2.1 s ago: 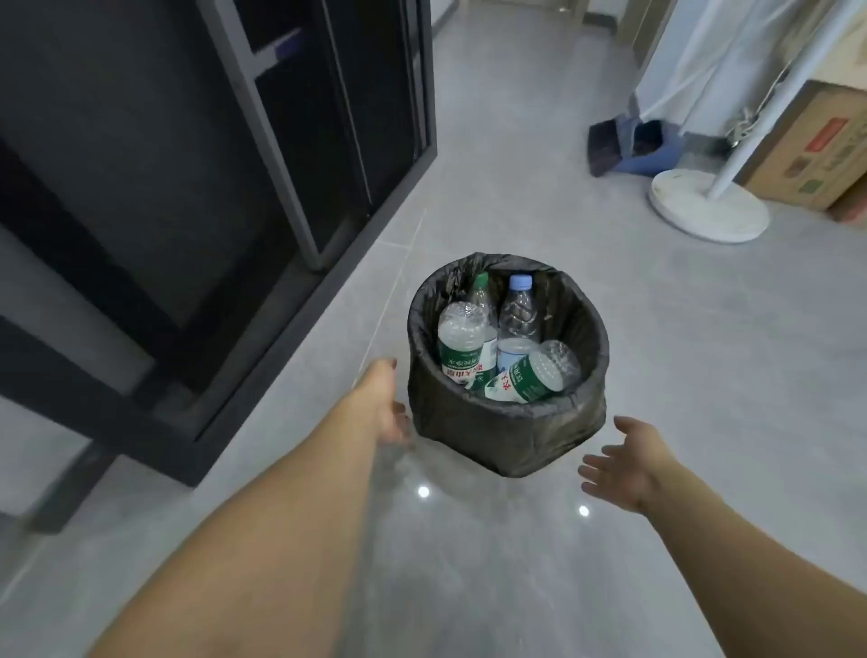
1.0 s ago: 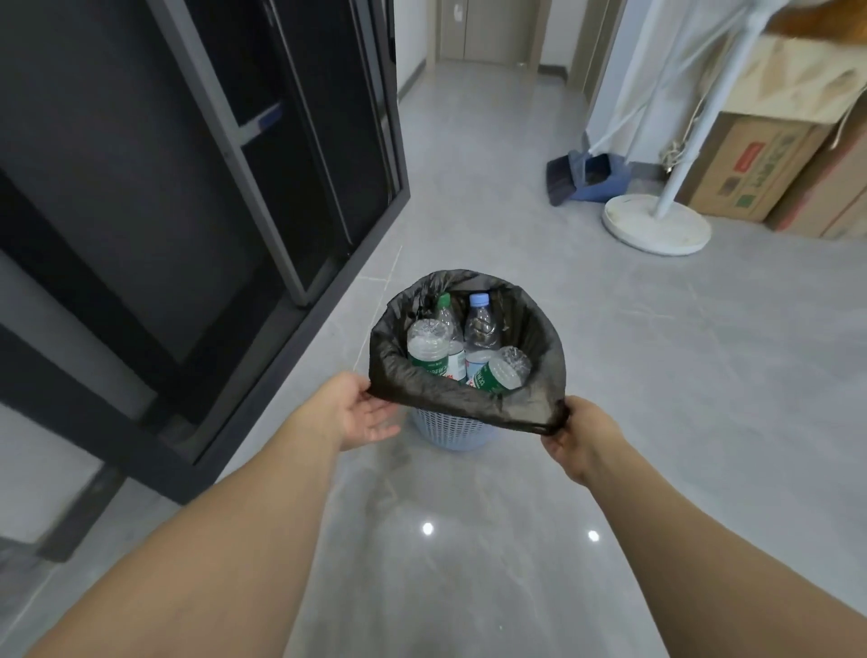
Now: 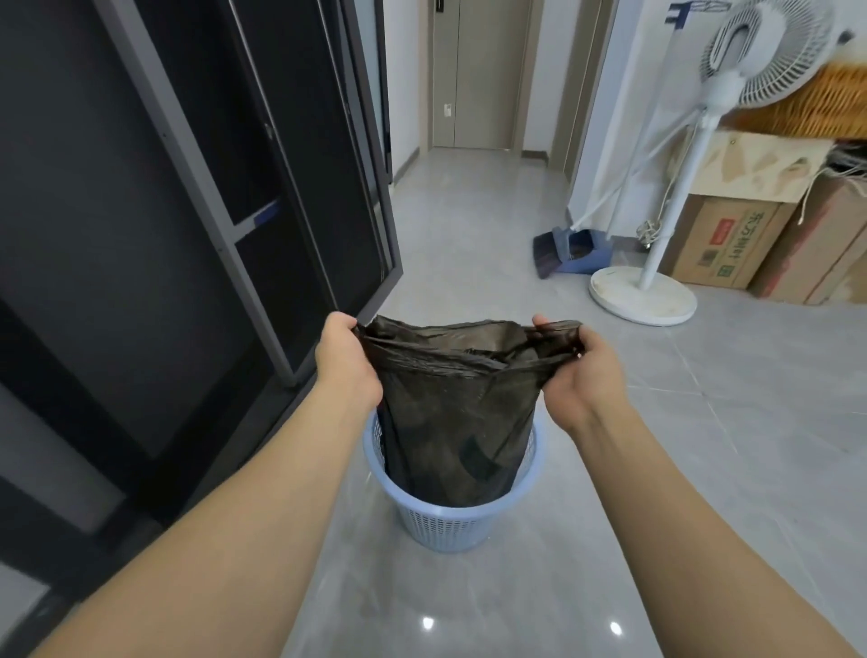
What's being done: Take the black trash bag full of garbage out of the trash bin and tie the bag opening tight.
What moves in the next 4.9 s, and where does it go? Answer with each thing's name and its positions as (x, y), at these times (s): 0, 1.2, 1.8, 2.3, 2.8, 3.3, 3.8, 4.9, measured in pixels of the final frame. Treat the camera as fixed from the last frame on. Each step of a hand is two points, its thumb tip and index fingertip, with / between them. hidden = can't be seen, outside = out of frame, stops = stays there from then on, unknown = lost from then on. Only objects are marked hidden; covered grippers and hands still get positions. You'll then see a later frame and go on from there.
black trash bag with plastic bottles: (461, 404) (782, 377) (723, 627) (714, 644) (654, 644) outside outside (673, 630)
left hand: (364, 324)/(361, 329) (727, 83)/(706, 96) (724, 522)/(704, 517) (661, 542)/(685, 543) (643, 564)/(641, 545) (593, 605)/(571, 606) (665, 628)/outside (580, 651)/outside
right hand: (571, 327)/(534, 320) outside outside outside/(744, 513) (728, 538)/(716, 534) (805, 583)/(803, 590) (809, 615)/(834, 616) outside

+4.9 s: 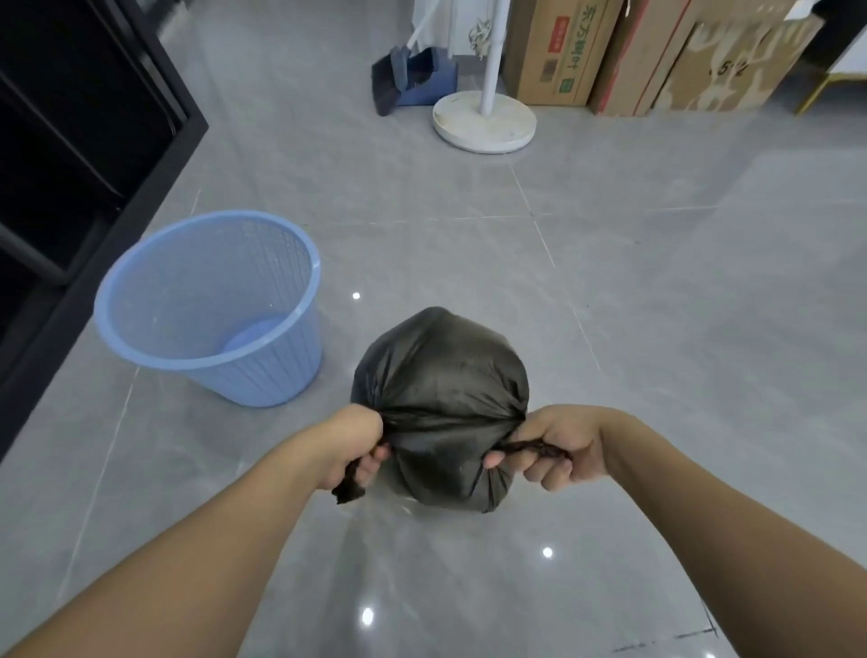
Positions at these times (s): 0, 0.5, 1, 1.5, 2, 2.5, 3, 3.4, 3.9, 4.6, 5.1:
black trash bag with plastic bottles: (442, 407) (455, 446) (448, 392) (438, 405) (448, 411) (447, 406) (447, 404) (439, 413) (426, 420) (416, 425) (425, 417)
left hand: (364, 445)/(382, 448) (417, 380)/(423, 399) (401, 380)/(388, 407) (393, 384)/(393, 399) (400, 400)/(387, 407) (424, 428)/(407, 437) (424, 441)/(408, 451) (417, 425)/(407, 443) (383, 374)/(375, 379) (383, 339)/(385, 337) (400, 298)/(397, 316)
right hand: (501, 453)/(492, 467) (508, 420)/(533, 485) (507, 398)/(509, 418) (481, 399)/(483, 424) (504, 370)/(490, 369) (476, 353)/(481, 337) (459, 365)/(450, 345) (440, 378)/(425, 369) (428, 383)/(405, 370) (425, 399)/(408, 396) (441, 377)/(412, 379)

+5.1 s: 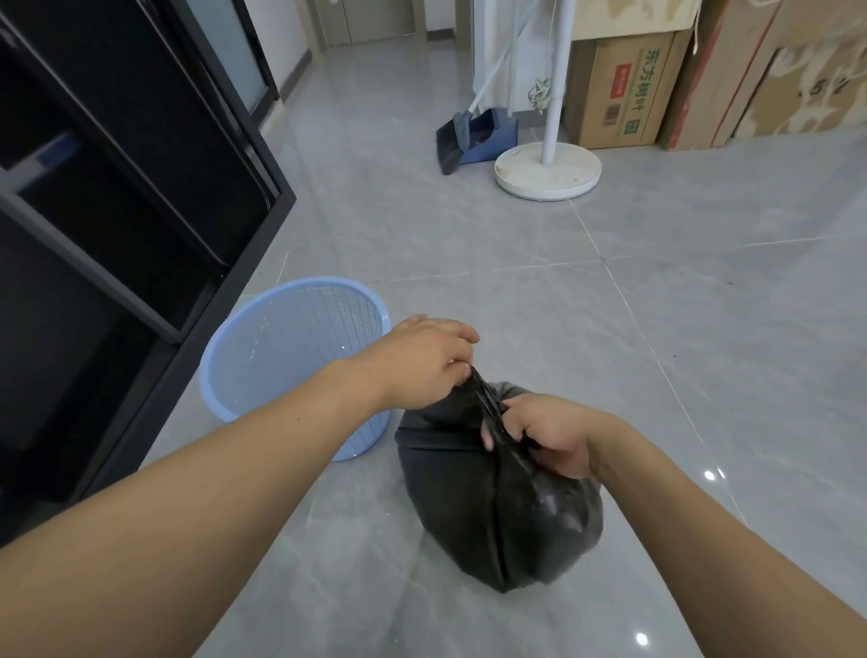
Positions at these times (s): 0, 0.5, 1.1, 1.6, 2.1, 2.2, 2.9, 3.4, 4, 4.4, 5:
black trash bag with plastic bottles: (497, 491) (493, 473) (472, 487) (469, 514) (483, 518) (482, 514) (484, 505) stops
left hand: (468, 363)/(465, 380) (462, 357)/(470, 376) (472, 373)/(485, 393) (480, 444)/(485, 426) (503, 457)/(507, 451) (491, 443)/(493, 441) (499, 421)/(504, 423) (490, 424)/(492, 427) (492, 420)/(490, 428) (488, 418)/(485, 425) (489, 440)/(497, 414)
right hand: (513, 446)/(482, 449) (490, 426)/(477, 417) (536, 422)/(523, 418) (511, 434)/(506, 438) (529, 428)/(524, 447) (533, 425)/(517, 438) (536, 411)/(521, 425) (539, 412)/(538, 441) (518, 424)/(526, 445) (525, 428)/(518, 435) (523, 418)/(530, 453)

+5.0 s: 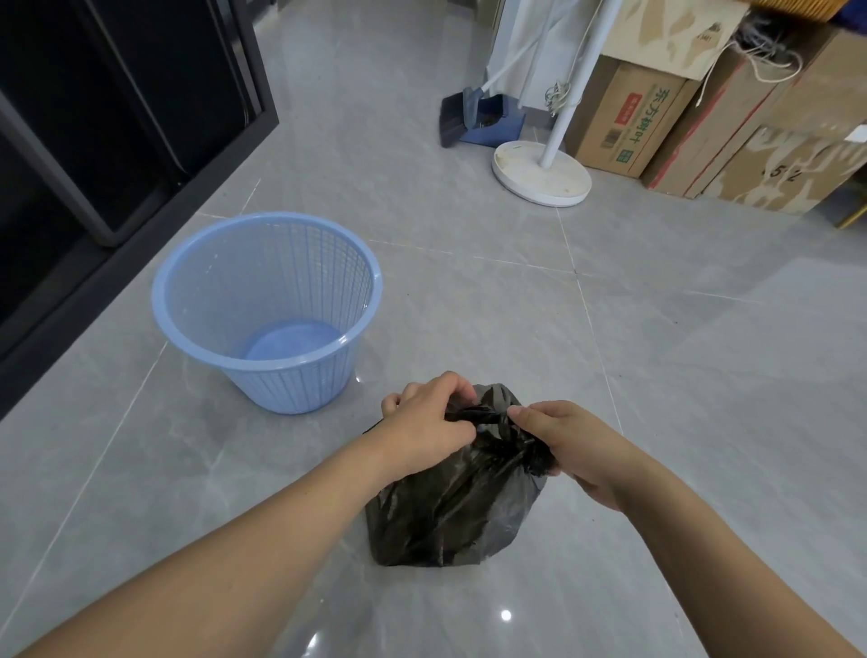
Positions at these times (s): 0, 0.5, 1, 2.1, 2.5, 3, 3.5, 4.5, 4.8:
black trash bag with plastic bottles: (457, 484) (456, 483) (461, 491) (466, 481) (467, 462) (453, 473) (463, 476) (482, 467) (452, 482)
left hand: (467, 422)/(479, 399) (440, 416)/(458, 395) (475, 431)/(454, 449) (442, 432)/(443, 425) (407, 435)/(405, 431) (434, 433)/(415, 437) (430, 417)/(409, 438) (456, 467)/(445, 473) (433, 405)/(430, 416)
right hand: (506, 408)/(505, 442) (520, 436)/(490, 436) (500, 443)/(480, 430) (524, 402)/(535, 436) (545, 418)/(555, 445) (494, 451)/(491, 401) (512, 446)/(536, 443) (502, 448)/(486, 423) (458, 468)/(467, 484)

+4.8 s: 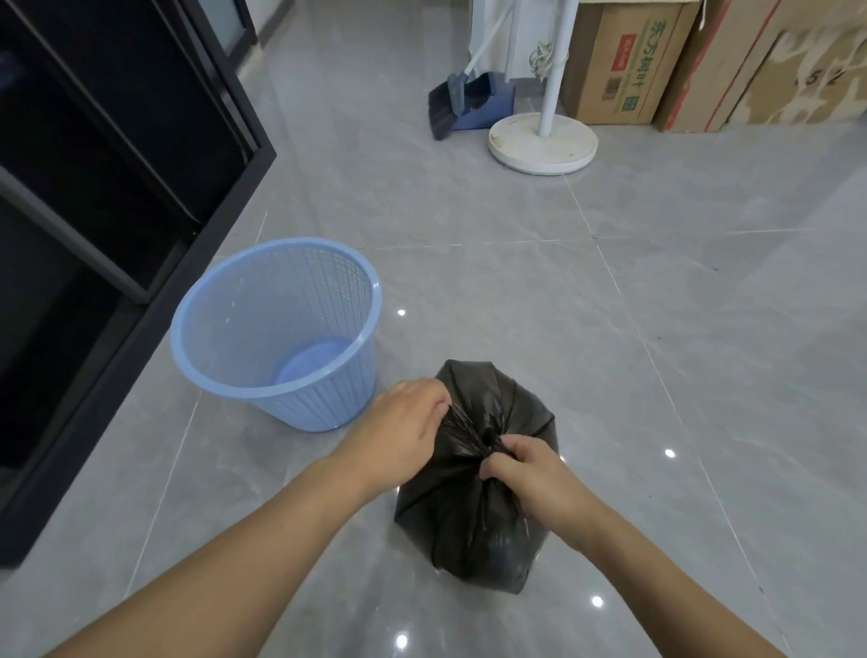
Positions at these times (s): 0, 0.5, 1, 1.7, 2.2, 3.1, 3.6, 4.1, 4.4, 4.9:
black trash bag with plastic bottles: (475, 478) (509, 444) (482, 511) (506, 471) (513, 509) (514, 526) (504, 517) (502, 522) (498, 524) (490, 516)
left hand: (445, 402)/(444, 413) (462, 387)/(470, 385) (477, 377)/(481, 381) (470, 398)/(480, 415) (502, 473)/(482, 445) (475, 454)/(485, 446) (467, 440)/(482, 434) (475, 487)/(463, 454) (494, 473)/(483, 461) (473, 461)/(475, 459)
right hand: (480, 463)/(490, 478) (525, 415)/(534, 417) (478, 478)/(471, 473) (515, 435)/(507, 419) (522, 451)/(526, 447) (528, 463)/(509, 465) (524, 464)/(533, 467) (524, 465)/(511, 452) (521, 469)/(500, 459) (529, 438)/(512, 431)

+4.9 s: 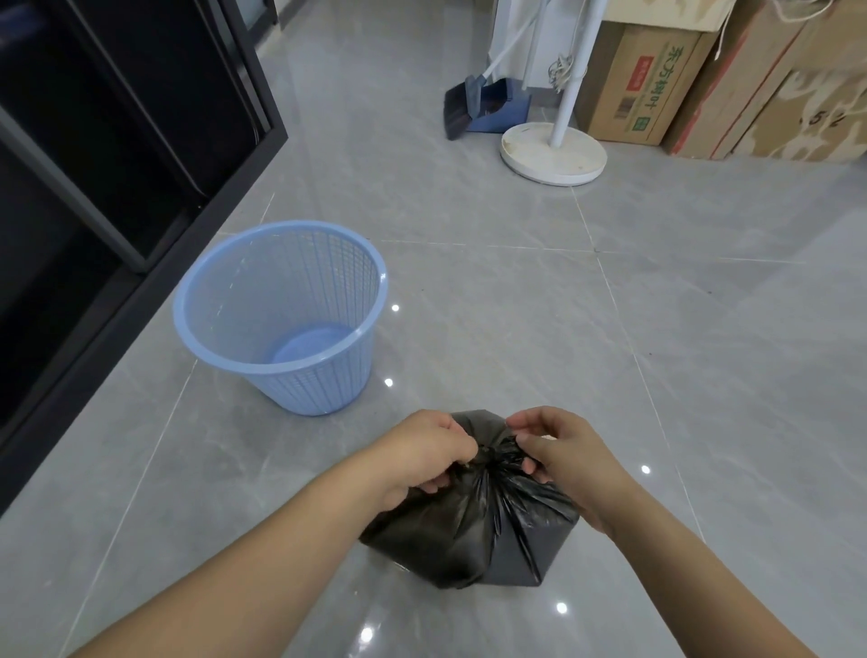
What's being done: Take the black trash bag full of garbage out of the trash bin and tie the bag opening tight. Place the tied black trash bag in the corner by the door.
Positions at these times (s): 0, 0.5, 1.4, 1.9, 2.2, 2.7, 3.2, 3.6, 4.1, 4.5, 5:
black trash bag with plastic bottles: (480, 509) (472, 505) (498, 381) hidden hidden hidden hidden hidden hidden hidden hidden
left hand: (468, 454)/(470, 453) (422, 458)/(415, 478) (470, 331)/(474, 335) unknown
right hand: (523, 437)/(507, 429) (540, 442)/(510, 444) (550, 345)/(544, 351) unknown

